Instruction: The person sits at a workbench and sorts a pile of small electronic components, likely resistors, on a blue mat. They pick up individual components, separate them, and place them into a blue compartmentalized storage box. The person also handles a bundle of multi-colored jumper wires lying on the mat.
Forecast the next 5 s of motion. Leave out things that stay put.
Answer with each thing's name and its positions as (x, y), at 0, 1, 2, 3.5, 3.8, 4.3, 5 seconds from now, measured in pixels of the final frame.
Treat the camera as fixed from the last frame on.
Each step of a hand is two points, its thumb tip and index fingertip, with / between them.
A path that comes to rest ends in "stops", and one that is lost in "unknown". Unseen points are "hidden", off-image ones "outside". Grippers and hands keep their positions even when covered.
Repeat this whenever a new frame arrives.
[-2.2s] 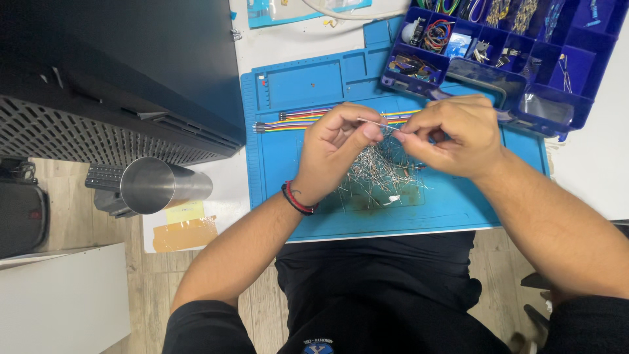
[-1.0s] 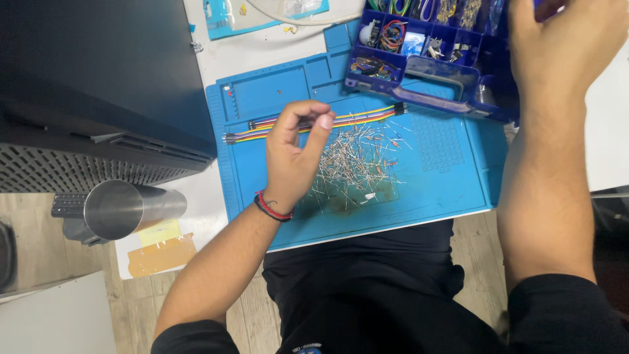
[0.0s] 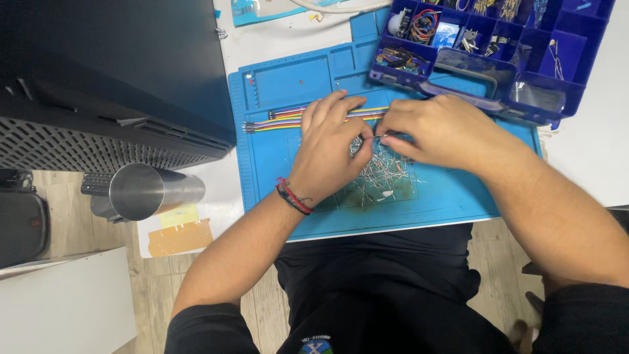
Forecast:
thin wire-lead resistor: (377, 138) (379, 123) (380, 125) (380, 130) (383, 127) (380, 127) (376, 126)
left hand: (368, 140)/(364, 140) (372, 133)/(371, 131) (379, 132)/(381, 127) (379, 132)/(383, 125) (378, 131)/(382, 123) stops
right hand: (388, 140)/(387, 135) (389, 116)/(382, 120) (387, 114)/(380, 119) (384, 127)/(382, 124) (386, 121)/(386, 120) (385, 122)/(384, 120) (378, 125)/(376, 123)

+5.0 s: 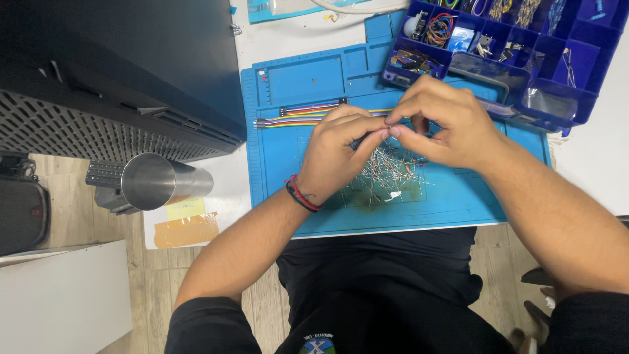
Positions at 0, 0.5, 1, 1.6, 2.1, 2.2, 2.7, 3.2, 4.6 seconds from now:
thin wire-lead resistor: (389, 126) (392, 118) (390, 120) (392, 118) (392, 123) (394, 124) (396, 133) (404, 112) hidden
left hand: (387, 129)/(393, 124) (391, 128)/(386, 99) (383, 123)/(388, 118) (374, 118)/(376, 121) (386, 127)/(388, 121) (387, 128)/(388, 120) (390, 135)/(391, 135) (386, 127)/(388, 123) (391, 128)/(390, 120)
right hand: (391, 125)/(390, 123) (397, 113)/(396, 114) (391, 119)/(396, 116) (407, 110)/(413, 112) (401, 120)/(401, 118) (402, 118)/(398, 117) (405, 122)/(403, 124) (412, 108)/(405, 99) (590, 58)/(574, 62)

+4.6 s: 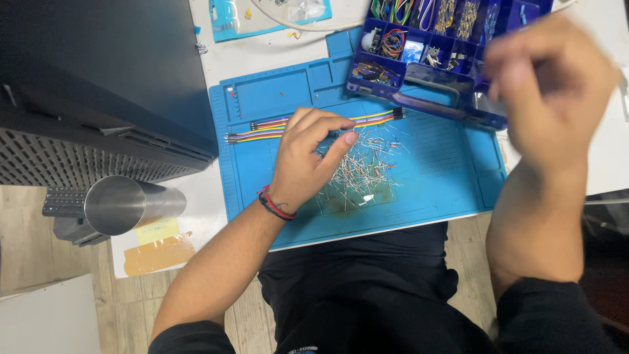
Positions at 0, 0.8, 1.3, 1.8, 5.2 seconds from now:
left hand: (354, 134)/(354, 127) (358, 134)/(355, 128) (355, 133)/(355, 127) (356, 135)/(353, 130) (337, 157)/(351, 144)
right hand: (513, 64)/(503, 68) (472, 349)/(440, 320) (376, 347)/(378, 335) (444, 332)/outside (558, 229)/(554, 235)

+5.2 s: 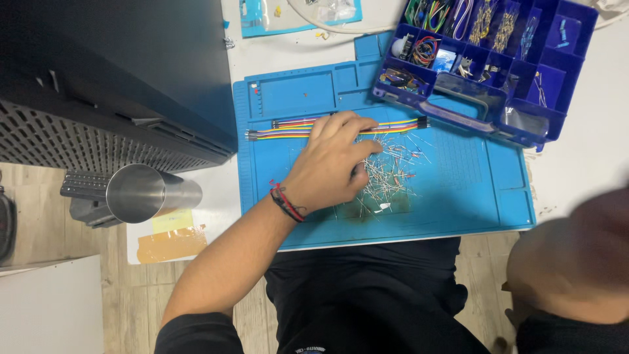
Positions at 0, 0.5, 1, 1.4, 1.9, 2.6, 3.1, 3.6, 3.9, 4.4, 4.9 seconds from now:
left hand: (358, 164)/(374, 152) (368, 164)/(369, 158) (378, 167)/(370, 164) (369, 144)/(364, 145) (369, 140)/(370, 139) (371, 143)/(368, 146) (371, 143)/(370, 146) (374, 145)/(375, 143) (375, 146)/(377, 143) (373, 141)/(377, 139) (377, 144)/(376, 134)
right hand: (587, 259)/(584, 266) (401, 118)/(391, 112) (399, 121)/(388, 114) (384, 159)/(382, 135) (387, 141)/(385, 135) (383, 142)/(386, 141) (384, 144)/(385, 142) (384, 139)/(387, 139) (385, 137)/(385, 138) (381, 132)/(380, 133) (382, 127)/(381, 130)

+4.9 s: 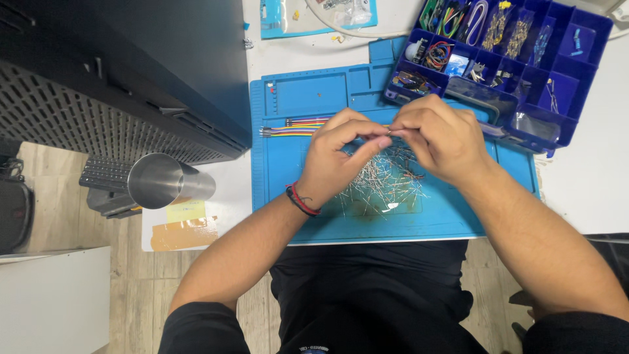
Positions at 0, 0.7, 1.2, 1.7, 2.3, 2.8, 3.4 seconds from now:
right hand: (393, 124)/(392, 126) (389, 128)/(392, 129) (394, 129)/(396, 132) (391, 135)/(393, 136) (395, 131)/(397, 133) (390, 131)/(392, 134) (386, 135)/(387, 135)

